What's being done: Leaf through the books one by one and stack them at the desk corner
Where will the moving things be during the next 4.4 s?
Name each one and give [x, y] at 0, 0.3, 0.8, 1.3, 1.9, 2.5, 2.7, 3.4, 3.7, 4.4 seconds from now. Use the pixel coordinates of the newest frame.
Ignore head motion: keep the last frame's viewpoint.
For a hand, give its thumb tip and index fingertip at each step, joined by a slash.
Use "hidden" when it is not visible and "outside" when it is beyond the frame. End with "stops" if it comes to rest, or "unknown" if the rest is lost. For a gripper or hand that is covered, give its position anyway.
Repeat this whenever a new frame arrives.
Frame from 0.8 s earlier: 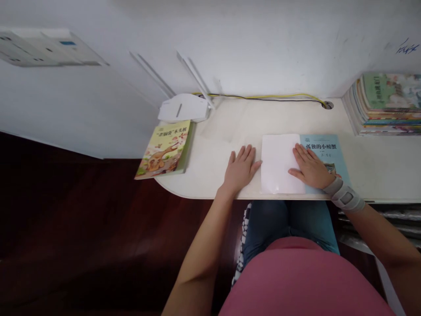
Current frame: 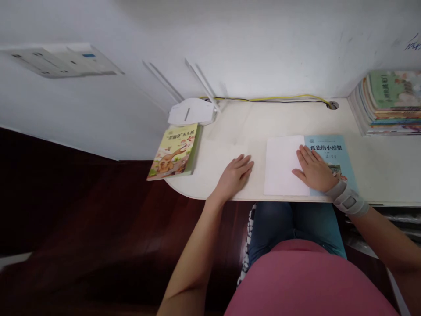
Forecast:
blue picture book: [309, 166] [309, 166] [309, 166] [308, 166] [308, 167] [305, 165] [307, 179] [309, 165] [307, 163] [303, 157]
clear plastic book cover: [261, 167] [261, 167] [257, 169] [256, 166] [256, 167] [261, 173] [282, 208] [309, 165] [306, 163] [304, 153]
left hand: [250, 170]/[254, 163] [248, 167]/[256, 160] [248, 167]/[260, 163] [250, 148]/[266, 145] [247, 145]/[252, 140] [256, 165]/[252, 145] [270, 178]/[252, 142] [318, 168]/[308, 151] [284, 140]/[277, 143] [279, 134]/[276, 124]

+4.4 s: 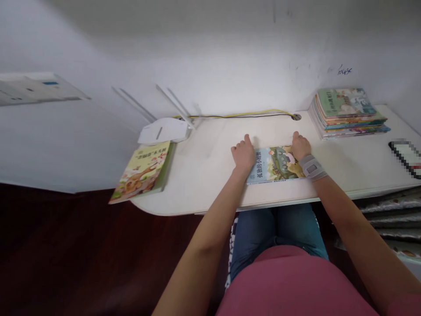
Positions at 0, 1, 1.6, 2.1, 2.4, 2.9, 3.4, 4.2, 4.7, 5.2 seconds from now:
clear plastic book cover: [275, 160] [275, 165] [271, 163] [272, 162] [269, 159] [268, 158] [270, 160] [273, 165] [276, 169] [279, 168]
left hand: [249, 146]/[246, 137] [269, 158]/[263, 148] [264, 161]/[261, 150] [253, 157]/[246, 150] [250, 149]/[245, 138] [252, 151]/[251, 151] [251, 149]/[249, 149] [252, 149]/[248, 152] [253, 162]/[252, 165] [253, 154]/[248, 152]
right hand: [297, 141]/[293, 137] [290, 157]/[292, 145] [266, 161]/[262, 152] [287, 153]/[285, 147] [288, 152]/[285, 147] [293, 145]/[291, 147] [292, 143]/[294, 149] [294, 148]/[298, 149] [297, 146]/[298, 149] [297, 146]/[297, 148]

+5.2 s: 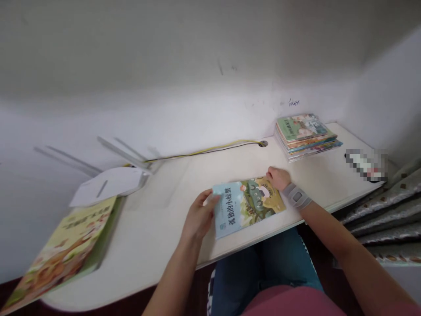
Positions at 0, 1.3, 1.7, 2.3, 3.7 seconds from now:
blue picture book: [247, 205] [299, 126] stops
clear plastic book cover: [247, 205] [300, 123] [299, 123] hidden hidden
clear plastic book cover: [158, 191] [158, 191] [158, 191] [166, 204] [212, 210]
left hand: [220, 195]/[215, 192] [282, 119]/[280, 118] [268, 137]/[269, 135] [166, 198]/[166, 202] [210, 225]/[209, 218]
right hand: [268, 173]/[269, 174] [267, 172]/[266, 174] [268, 171]/[267, 172] [271, 173]/[272, 173] [355, 176]/[365, 171]

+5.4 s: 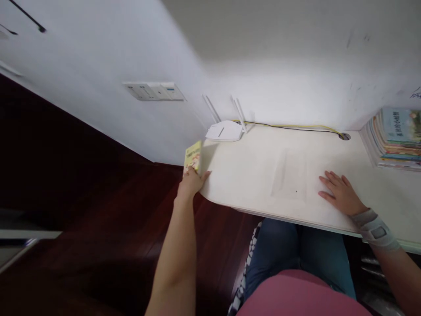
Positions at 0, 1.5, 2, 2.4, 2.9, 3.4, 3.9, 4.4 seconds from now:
yellow picture book: [193, 158] [287, 171] [286, 171] [285, 172] [284, 170] [294, 169] [295, 172] [295, 173]
left hand: [207, 172]/[195, 171] [272, 175]/[269, 172] [269, 178]/[268, 172] [267, 177]/[268, 172] [307, 182]/[314, 162] [330, 191]/[333, 181] [337, 197]/[337, 186] [328, 192]/[326, 176]
right hand: [321, 192]/[320, 179] [332, 184]/[322, 176] [309, 192]/[308, 180] [291, 200]/[296, 183] [324, 186]/[328, 172] [337, 191]/[339, 180] [340, 190]/[340, 178] [338, 191]/[342, 177]

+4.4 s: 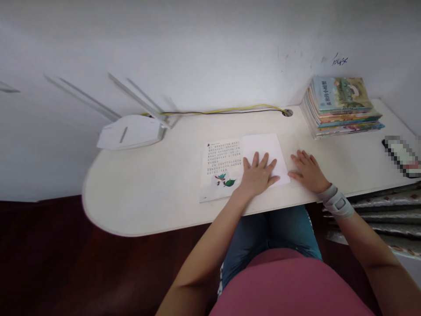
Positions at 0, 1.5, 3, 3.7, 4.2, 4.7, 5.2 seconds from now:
yellow picture book: [242, 167] [247, 172] [253, 169] [256, 169] [256, 167] [258, 167] [260, 166]
left hand: [279, 177]/[275, 160] [285, 182]/[279, 164] [223, 170]/[213, 159] [224, 170]/[214, 159] [227, 171]/[218, 161] [224, 171]/[218, 162] [225, 172]/[225, 169]
right hand: [288, 172]/[291, 157] [288, 170]/[291, 156] [254, 190]/[257, 169] [258, 187]/[262, 167] [262, 185]/[259, 167] [264, 184]/[261, 167] [266, 183]/[263, 167]

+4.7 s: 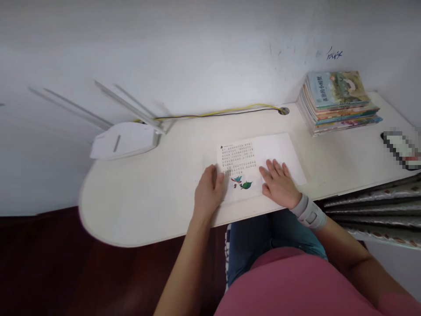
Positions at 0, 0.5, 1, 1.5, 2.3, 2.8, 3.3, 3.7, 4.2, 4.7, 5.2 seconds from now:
yellow picture book: [257, 168] [259, 167] [261, 167] [262, 166] [265, 166] [284, 165] [282, 164] [283, 164] [269, 167] stops
clear plastic book cover: hidden hidden hidden [222, 171] [217, 171] [234, 182] [231, 175] [228, 176] [228, 173] [227, 179] [221, 176]
left hand: [222, 175]/[215, 165] [223, 176]/[223, 172] [226, 177]/[224, 172] [226, 178]/[225, 171] [214, 178]/[210, 183] [244, 158]/[242, 162] [230, 177]/[232, 167] [269, 183]/[264, 169] [255, 183]/[257, 169] [234, 173]/[230, 158] [241, 178]/[229, 157]
right hand: [263, 185]/[260, 168] [266, 184]/[262, 168] [268, 183]/[265, 167] [271, 182]/[266, 167] [258, 195]/[260, 177] [293, 154]/[292, 138] [297, 160]/[300, 143] [307, 156]/[298, 149] [251, 166]/[245, 145] [245, 168]/[242, 163] [241, 169]/[231, 158]

